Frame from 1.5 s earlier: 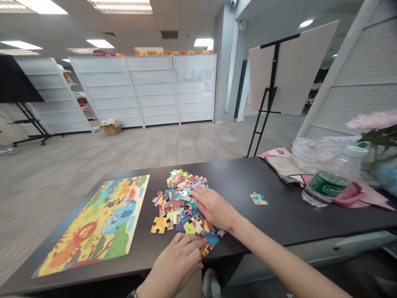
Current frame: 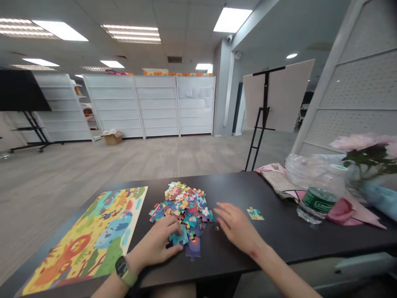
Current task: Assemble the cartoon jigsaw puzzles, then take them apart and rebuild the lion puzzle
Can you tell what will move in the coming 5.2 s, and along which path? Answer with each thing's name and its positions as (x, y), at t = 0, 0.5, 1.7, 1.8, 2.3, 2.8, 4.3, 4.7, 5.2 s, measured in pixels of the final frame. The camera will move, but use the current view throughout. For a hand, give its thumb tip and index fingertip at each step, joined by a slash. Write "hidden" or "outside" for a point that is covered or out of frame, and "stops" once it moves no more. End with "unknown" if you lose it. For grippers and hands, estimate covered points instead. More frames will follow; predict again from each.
pile of colorful jigsaw pieces: (185, 211) (185, 216) (186, 217) (186, 216) (186, 215) (191, 217) (191, 224) (188, 227) (189, 221)
small loose jigsaw piece: (255, 214) (226, 254) hidden hidden hidden hidden hidden hidden hidden
left hand: (182, 247)/(181, 239) (174, 202)/(176, 203) (191, 209)/(189, 188) (191, 208)/(190, 188) (178, 198)/(180, 196) (187, 204)/(184, 190) (190, 226)/(191, 193) (194, 218)/(198, 197) (184, 268)/(175, 212)
right hand: (220, 218)/(214, 210) (233, 255)/(222, 244) (196, 213)/(194, 203) (193, 225)/(191, 202) (208, 213)/(204, 208) (184, 186)/(187, 180) (202, 196)/(200, 189) (200, 229)/(199, 204) (203, 212)/(205, 200)

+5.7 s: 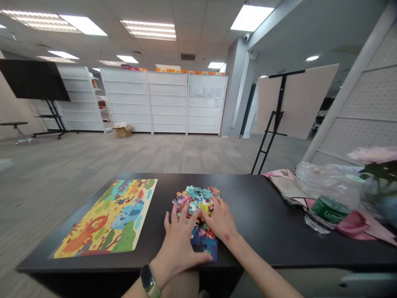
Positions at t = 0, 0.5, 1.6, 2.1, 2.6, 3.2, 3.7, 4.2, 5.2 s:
left hand: (210, 260)/(200, 210) (214, 252)/(201, 204) (195, 198)/(192, 186) (192, 197)/(192, 188) (201, 235)/(195, 195) (201, 217)/(195, 188) (194, 206)/(178, 187) unknown
right hand: (203, 209)/(208, 198) (201, 209)/(201, 199) (206, 193)/(197, 184) (213, 188)/(207, 186) (201, 192)/(199, 189) (197, 202)/(194, 188) (227, 188)/(227, 182) (218, 201)/(222, 194) (222, 200)/(219, 197)

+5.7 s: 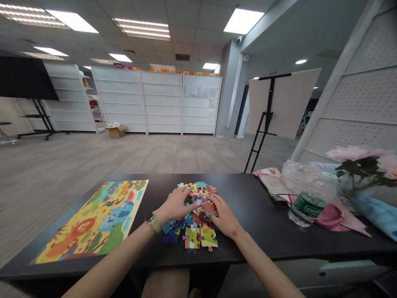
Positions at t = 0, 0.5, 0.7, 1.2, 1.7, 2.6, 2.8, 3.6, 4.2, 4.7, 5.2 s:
pile of colorful jigsaw pieces: (195, 218) (193, 211) (192, 209) (192, 203) (198, 208) (198, 207) (194, 208) (195, 206) stops
lion cartoon jigsaw puzzle: (100, 218) (100, 218) (100, 218) (100, 218) (100, 218) (100, 218) (100, 218) (100, 218) (110, 216) (121, 213) (124, 213)
left hand: (200, 210)/(197, 190) (188, 241)/(185, 205) (184, 235)/(182, 204) (179, 221)/(180, 203) (195, 200)/(200, 192) (187, 230)/(182, 198) (187, 225)/(184, 196) (206, 232)/(196, 199) (103, 232)/(102, 219) (127, 241)/(121, 217) (139, 237)/(126, 216)
right hand: (211, 213)/(206, 196) (198, 216)/(198, 195) (200, 245)/(200, 207) (189, 219)/(188, 202) (195, 213)/(199, 200) (213, 185)/(211, 182) (202, 188)/(198, 190) (197, 188)/(192, 189) (142, 245)/(144, 228) (157, 216)/(159, 214) unknown

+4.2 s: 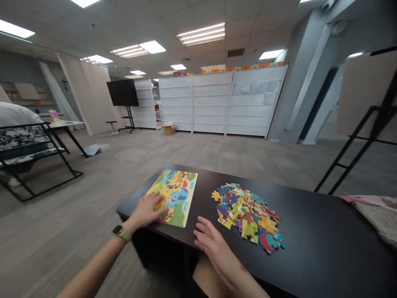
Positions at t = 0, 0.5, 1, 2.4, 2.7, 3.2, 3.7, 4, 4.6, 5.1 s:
lion cartoon jigsaw puzzle: (171, 196) (181, 197) (181, 198) (205, 196) (191, 201) (186, 210) (185, 214) (188, 211) (183, 209) (181, 216)
left hand: (168, 207)/(166, 197) (184, 222)/(179, 200) (193, 222)/(182, 200) (205, 236)/(208, 214) (202, 248)/(206, 224) (203, 260)/(208, 239) (201, 247)/(218, 231) (210, 237)/(221, 218) (242, 240)/(241, 203) (185, 249)/(193, 216)
right hand: (202, 230)/(201, 216) (210, 210)/(212, 209) unknown

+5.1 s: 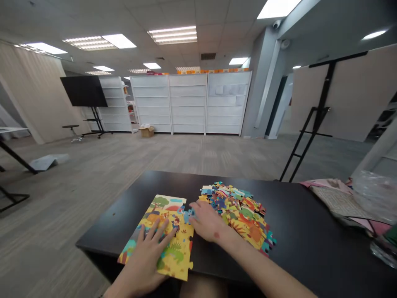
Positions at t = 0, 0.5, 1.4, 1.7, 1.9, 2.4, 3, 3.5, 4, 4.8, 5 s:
pile of colorful jigsaw pieces: (237, 213) (237, 213) (234, 215) (238, 213) (245, 220) (239, 220) (234, 218) (233, 216) (237, 214) (232, 214) (231, 214)
lion cartoon jigsaw puzzle: (163, 234) (167, 223) hidden hidden hidden hidden hidden hidden hidden hidden hidden
left hand: (170, 272)/(177, 230) (174, 245)/(183, 221) (234, 221)/(249, 213) (268, 256)/(252, 206) (221, 240)/(215, 203) (236, 225)/(229, 197) (222, 200)/(222, 192) (223, 213)/(228, 205) (252, 260)/(254, 214) (248, 246)/(245, 208) (245, 238)/(240, 199)
right hand: (194, 214)/(193, 208) (187, 203)/(192, 201) (258, 203)/(260, 208) (258, 197)/(251, 191) (276, 229)/(267, 212) (264, 261)/(264, 231) (251, 217)/(250, 213) (244, 234)/(239, 212) (242, 189)/(247, 190) (229, 200)/(234, 201) (228, 196)/(231, 197)

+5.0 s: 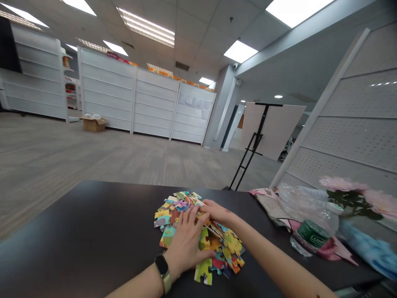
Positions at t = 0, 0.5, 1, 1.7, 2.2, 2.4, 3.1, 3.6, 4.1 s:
left hand: (213, 258)/(210, 214) (205, 234)/(208, 211) outside/(233, 260) (234, 286)/(238, 280) (204, 214)/(205, 207) (192, 240)/(188, 208) (203, 289)/(213, 248) (187, 263)/(211, 255) (212, 231)/(231, 221)
right hand: (198, 211)/(199, 211) (220, 207)/(221, 206) (242, 223)/(243, 216) (234, 244)/(227, 219) (231, 242)/(225, 220) (225, 275)/(217, 232) (230, 251)/(226, 236) (231, 269)/(226, 242) (234, 240)/(235, 217)

